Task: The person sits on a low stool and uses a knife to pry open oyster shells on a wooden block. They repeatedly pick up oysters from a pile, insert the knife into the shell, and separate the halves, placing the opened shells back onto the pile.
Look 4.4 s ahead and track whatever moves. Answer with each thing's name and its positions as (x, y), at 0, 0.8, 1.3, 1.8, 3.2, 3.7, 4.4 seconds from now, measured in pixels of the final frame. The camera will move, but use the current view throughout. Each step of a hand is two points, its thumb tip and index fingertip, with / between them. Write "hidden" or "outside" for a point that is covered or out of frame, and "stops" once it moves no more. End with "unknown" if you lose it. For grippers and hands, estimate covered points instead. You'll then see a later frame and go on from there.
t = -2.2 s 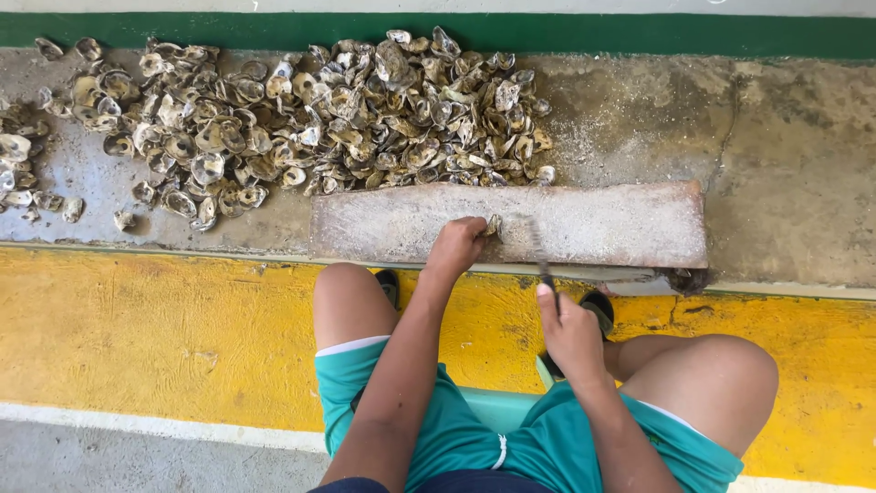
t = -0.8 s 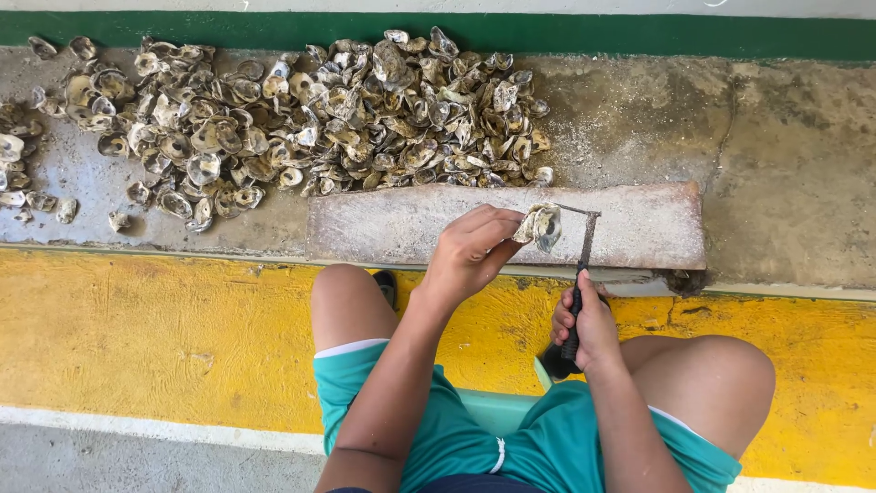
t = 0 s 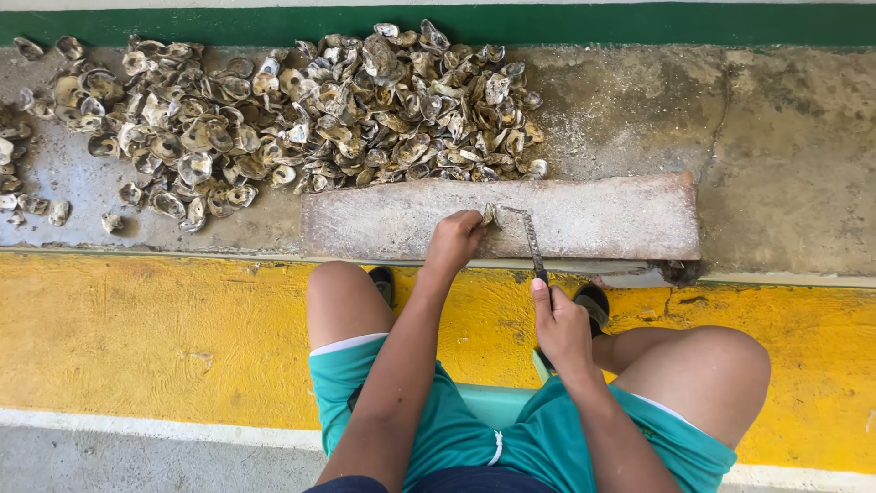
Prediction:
black-handled metal pick hammer: (539, 270) (543, 269) (539, 268) (585, 264) (564, 263) (541, 267) (539, 267)
right hand: (536, 282)/(545, 311) (538, 283)/(544, 307) (536, 283)/(547, 311) (582, 272)/(572, 304) (562, 268)/(551, 297) (536, 279)/(551, 309) (534, 278)/(545, 306)

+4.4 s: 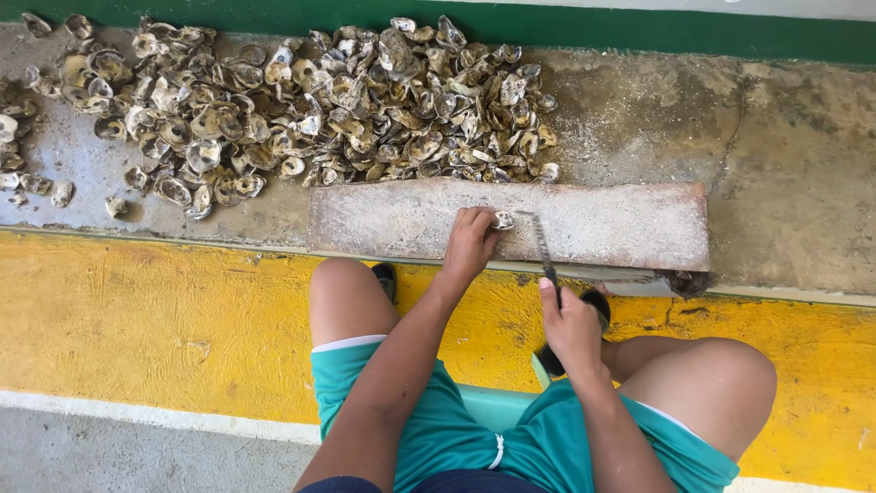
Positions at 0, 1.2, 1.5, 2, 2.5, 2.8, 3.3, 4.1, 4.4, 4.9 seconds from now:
black-handled metal pick hammer: (549, 271) (565, 274) (565, 274) (568, 274) (570, 279) (571, 278) (573, 279) (569, 279) (558, 280) (556, 281)
large cupped oyster shell: (502, 220) (514, 251) (539, 292) (572, 270) (639, 274) (643, 271) (643, 269) (443, 169) (328, 162) hidden
left hand: (502, 234)/(495, 221) (493, 260)/(499, 238) (522, 314)/(519, 282) (553, 281)/(551, 278) (606, 302)/(613, 289) (603, 286)/(645, 259) (613, 284)/(642, 246) (453, 178)/(443, 186) (330, 160)/(333, 169) (191, 108)/(186, 109)
right hand: (544, 283)/(554, 311) (562, 268)/(555, 292) (563, 269)/(555, 292) (564, 270)/(559, 293) (568, 271)/(561, 295) (568, 270)/(561, 294) (568, 271)/(562, 294) (565, 274)/(559, 298) (553, 274)/(549, 297) (552, 279)/(547, 300)

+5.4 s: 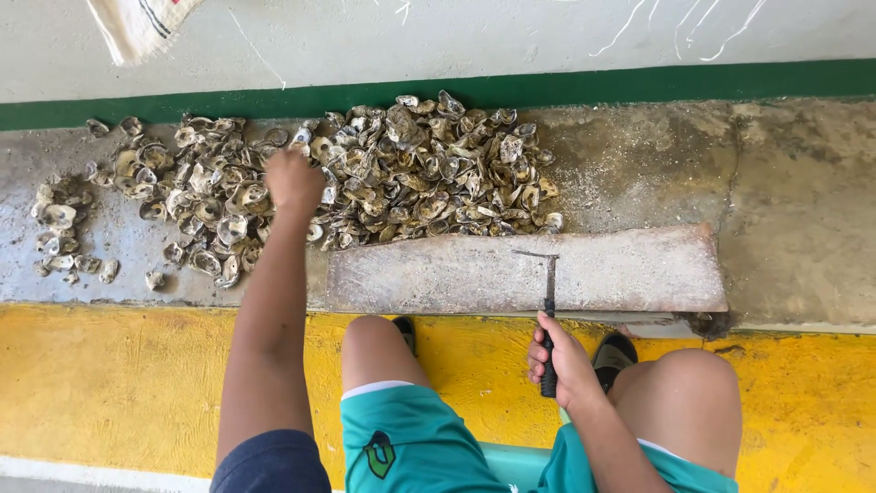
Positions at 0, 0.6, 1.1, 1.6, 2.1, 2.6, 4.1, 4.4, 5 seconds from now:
black-handled metal pick hammer: (549, 318) (563, 308) (558, 300) (561, 303) (572, 301) (559, 321) (554, 379) stops
small round oyster shell: hidden hidden hidden hidden hidden (483, 228) (503, 317) stops
left hand: (299, 177)/(299, 175) (399, 175)/(396, 156) (406, 147)/(398, 127) (440, 118)/(429, 118) (461, 131)/(450, 119) (466, 218)/(485, 227) (491, 305)/(495, 305) (508, 332)/(498, 299) (511, 332)/(499, 295)
right hand: (544, 315)/(542, 337) (556, 306)/(554, 327) (551, 302)/(550, 324) (553, 304)/(553, 328) (565, 300)/(566, 323) (550, 321)/(552, 342) (549, 393)/(564, 418) (543, 393)/(557, 412) (548, 397)/(561, 419)

